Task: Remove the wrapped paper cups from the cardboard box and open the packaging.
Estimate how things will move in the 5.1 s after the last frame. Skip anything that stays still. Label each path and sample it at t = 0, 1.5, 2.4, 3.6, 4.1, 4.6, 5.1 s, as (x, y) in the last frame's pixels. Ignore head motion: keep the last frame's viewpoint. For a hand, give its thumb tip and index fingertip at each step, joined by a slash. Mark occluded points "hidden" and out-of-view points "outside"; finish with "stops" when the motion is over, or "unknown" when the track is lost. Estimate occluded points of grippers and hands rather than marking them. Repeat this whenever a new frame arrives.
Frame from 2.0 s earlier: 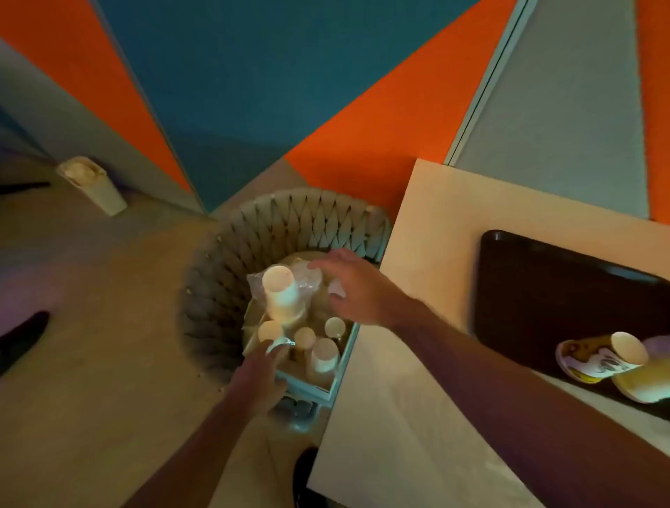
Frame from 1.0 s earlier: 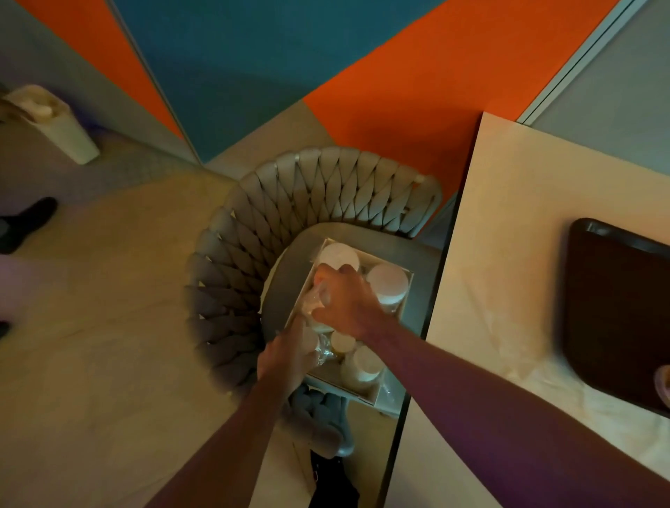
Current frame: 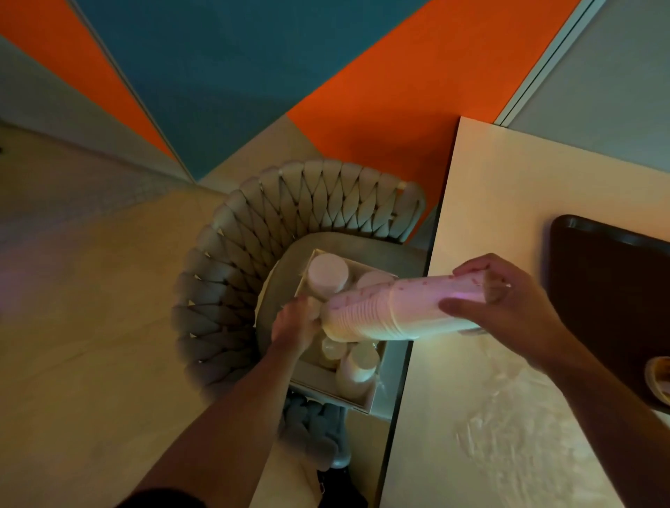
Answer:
stack of white paper cups: (406, 309) (485, 292) outside outside outside outside outside
clear plastic sleeve with red print: (419, 307) (552, 352) outside outside outside outside outside
left hand: (324, 319)/(312, 302) (618, 384)/(532, 288) outside outside outside outside outside
right hand: (438, 309)/(451, 276) (631, 367)/(610, 354) outside outside outside outside outside

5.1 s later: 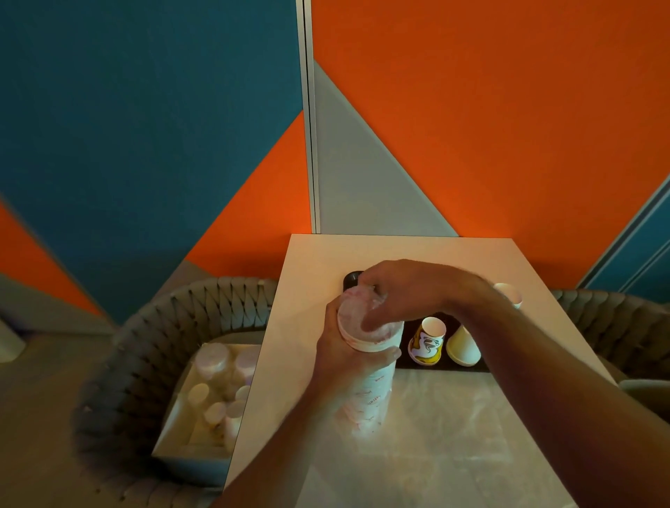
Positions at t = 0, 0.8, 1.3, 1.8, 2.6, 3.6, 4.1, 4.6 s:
stack of white paper cups: (367, 351) (369, 351) (369, 351) (370, 355) (370, 343) (371, 351) (364, 317) (345, 328)
clear plastic sleeve with red print: (370, 384) (371, 381) (371, 338) (373, 330) (373, 394) (363, 425) (362, 401) (330, 431)
left hand: (395, 358)/(363, 296) (399, 360)/(359, 294) (400, 360)/(359, 299) (379, 322)/(348, 279) (341, 408)/(326, 407) (364, 394)/(347, 371) (390, 408)/(357, 351) (359, 402)/(328, 339)
right hand: (359, 323)/(369, 311) (359, 307)/(372, 283) (378, 278)/(374, 240) (389, 289)/(392, 259) (402, 380)/(407, 349) (351, 424)/(367, 368) (350, 373)/(377, 351) (338, 416)/(347, 364)

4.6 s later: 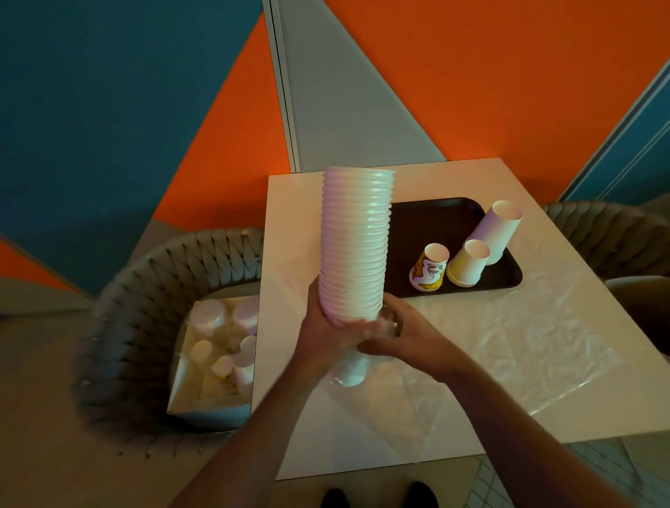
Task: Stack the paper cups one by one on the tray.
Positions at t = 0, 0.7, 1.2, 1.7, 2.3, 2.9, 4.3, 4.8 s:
stack of white paper cups: (355, 262) (390, 247) (477, 258) (470, 272) (450, 268) (439, 268) (474, 249) (469, 253)
clear plastic sleeve with red print: (353, 364) (386, 354) (458, 348) (480, 356) (460, 355) (451, 355) (476, 332) (480, 331)
white paper cup: hidden hidden (538, 198) (545, 176) (578, 154) (547, 197) (579, 189) (579, 189)
left hand: (381, 333)/(336, 277) (402, 325)/(356, 253) (466, 333)/(433, 255) (480, 340)/(442, 268) (460, 336)/(422, 268) (450, 337)/(412, 271) (473, 317)/(434, 253) unknown
right hand: (360, 349)/(359, 299) (418, 244)/(415, 202) (527, 214)/(494, 200) (549, 165)/(506, 167) (592, 144)/(539, 150) (556, 200)/(571, 189) (502, 220)/(482, 175) (461, 274)/(457, 211)

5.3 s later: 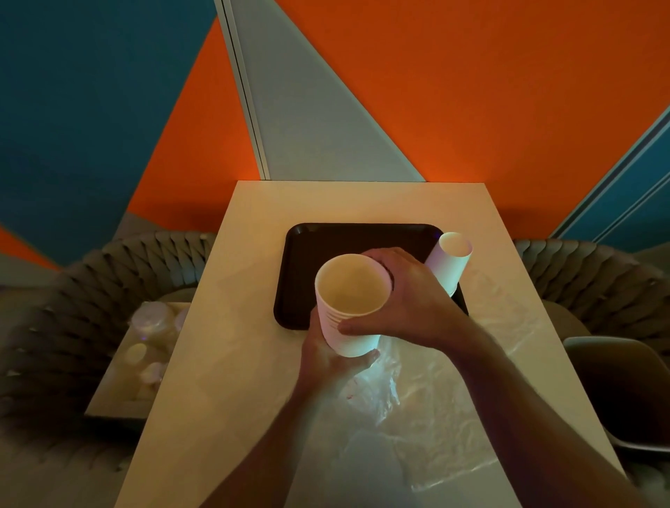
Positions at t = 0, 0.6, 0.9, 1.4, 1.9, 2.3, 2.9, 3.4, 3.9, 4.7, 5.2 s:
white paper cup: (353, 288) (417, 230) (423, 236) (441, 216) (487, 238) (478, 246) (454, 256) (489, 243) stops
white paper cup: hidden hidden hidden hidden hidden hidden hidden hidden (376, 287) (508, 239) (546, 222)
right hand: (338, 330)/(353, 259) (396, 239)/(429, 185) (375, 280)/(399, 231) (438, 239)/(481, 192) (480, 249)/(497, 219) (463, 264)/(490, 221) (448, 260)/(458, 244) (395, 261)/(397, 247) (345, 336)/(350, 258) (377, 286)/(406, 222) (436, 243)/(427, 223)

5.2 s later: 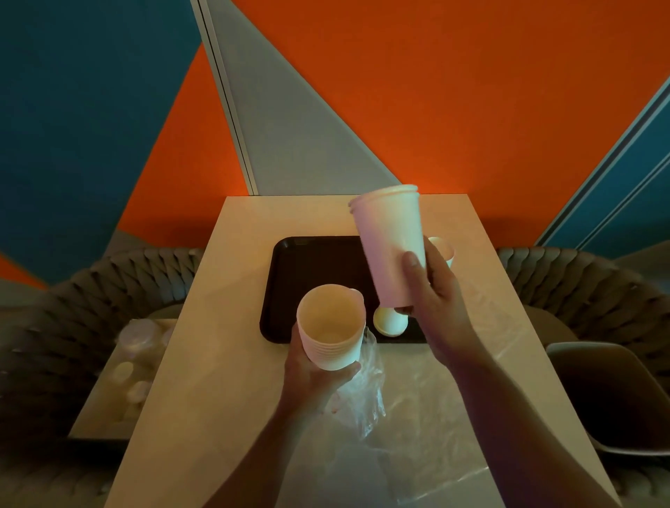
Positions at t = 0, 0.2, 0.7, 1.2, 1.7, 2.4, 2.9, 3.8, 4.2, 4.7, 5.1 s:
stack of white paper cups: (331, 327) (331, 327) (330, 326) (330, 327) (331, 327) (330, 325) (331, 346) (332, 330) stops
white paper cup: (390, 246) (425, 247) (474, 236) (431, 262) (421, 263) stops
white paper cup: hidden hidden hidden hidden hidden (328, 316) (355, 275) (409, 256) (446, 255) (453, 256) (445, 235)
right hand: (406, 255)/(398, 236) (435, 268)/(424, 259) (462, 249)/(503, 208) (442, 269)/(435, 238) (416, 272)/(429, 230) (319, 353)/(335, 274) (344, 299)/(379, 229) (404, 276)/(455, 225) (449, 278)/(459, 241) (434, 268)/(465, 231) (449, 242)/(466, 213)

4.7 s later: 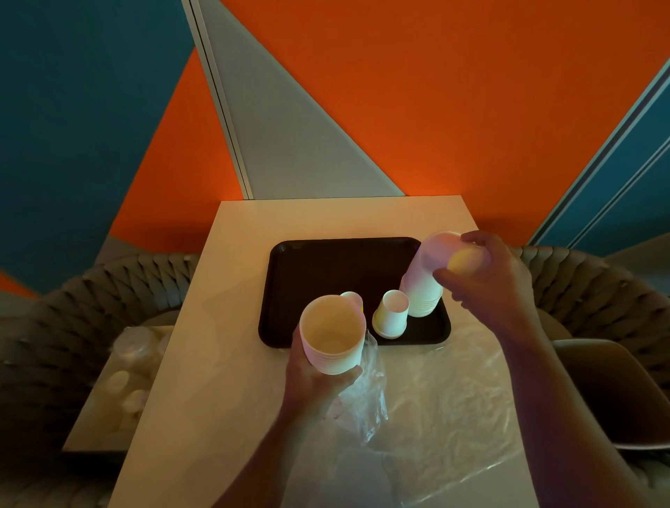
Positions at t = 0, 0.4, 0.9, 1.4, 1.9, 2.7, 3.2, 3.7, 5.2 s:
white paper cup: (453, 258) (444, 237) (428, 261) (430, 262) (430, 262) (430, 262) (430, 262) (430, 262) hidden
white paper cup: hidden hidden hidden hidden (331, 324) (370, 279) (396, 248) (460, 239) (433, 257)
right hand: (434, 271)/(463, 233) (447, 244)/(463, 215) (427, 267)/(440, 239) (323, 367)/(330, 291) (323, 366)/(332, 293) (338, 337)/(358, 279) (399, 280)/(438, 242) (449, 240)/(507, 209) (320, 372)/(336, 292)

